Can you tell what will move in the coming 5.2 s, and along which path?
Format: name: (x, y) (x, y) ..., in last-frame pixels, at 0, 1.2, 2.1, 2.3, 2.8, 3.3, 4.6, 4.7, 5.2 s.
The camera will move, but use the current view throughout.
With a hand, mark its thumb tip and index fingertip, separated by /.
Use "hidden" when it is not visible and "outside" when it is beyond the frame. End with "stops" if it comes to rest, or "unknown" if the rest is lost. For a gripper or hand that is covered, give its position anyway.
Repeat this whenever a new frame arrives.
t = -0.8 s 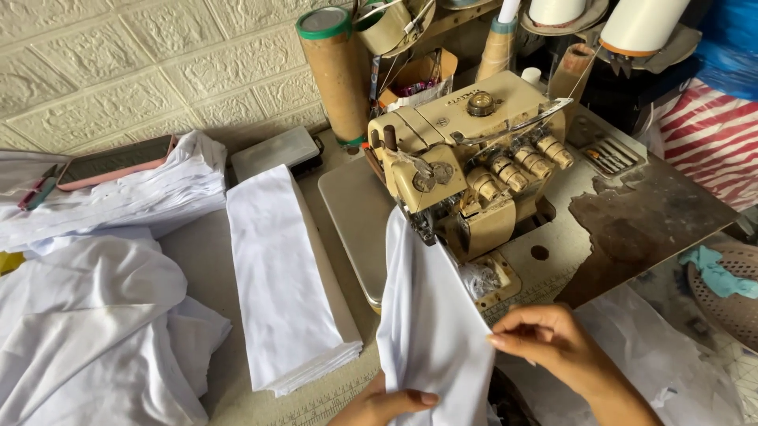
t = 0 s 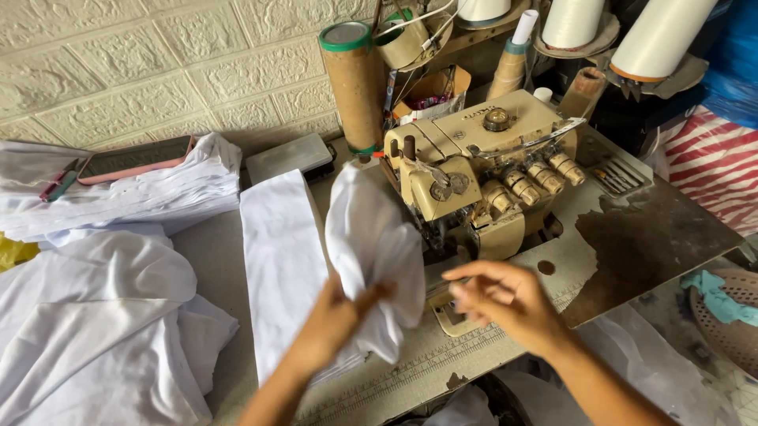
white fabric piece: (373, 254) outside outside (344, 419) (360, 411) (370, 421) (368, 352) (366, 351) (374, 340)
left hand: (394, 298)/(386, 280) outside (279, 378)/(292, 363) (213, 363)/(227, 354) (218, 407)/(232, 403) outside (456, 323)/(438, 275) (456, 322)/(438, 273) (458, 298)/(435, 255)
right hand: (459, 293)/(450, 279) (642, 348)/(602, 335) (433, 330)/(367, 339) (451, 384)/(456, 386) (506, 344)/(505, 332) (508, 337)/(506, 289) (457, 277)/(448, 258) (460, 286)/(446, 268) (474, 278)/(467, 251)

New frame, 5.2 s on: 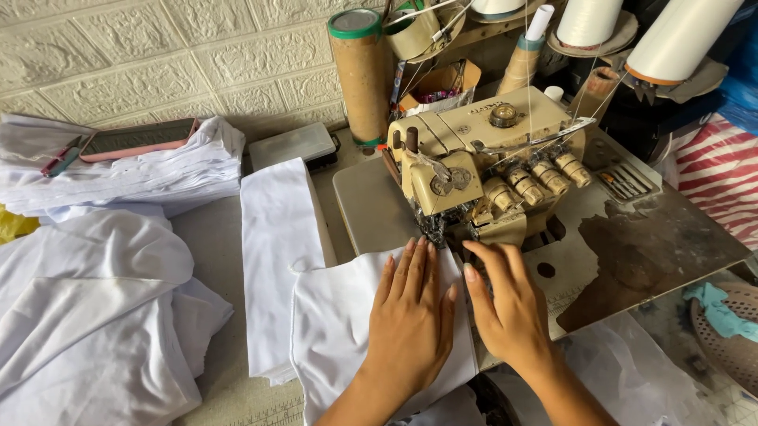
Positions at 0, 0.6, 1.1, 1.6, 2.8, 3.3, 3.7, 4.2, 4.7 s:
white fabric piece: (367, 329) (398, 337) (392, 343) (386, 342) (425, 333) (449, 342) (449, 332) (412, 280) (383, 244)
left hand: (454, 291)/(433, 247) (379, 292)/(351, 262) (381, 288)/(380, 306) (372, 258)/(377, 268) (393, 383)/(395, 368) unknown
right hand: (472, 273)/(466, 245) (469, 378)/(480, 383) (451, 368)/(470, 365) (471, 377)/(502, 405) (484, 379)/(478, 372) (499, 387)/(497, 391) (502, 370)/(506, 381) (466, 275)/(461, 281) (452, 287)/(434, 268)

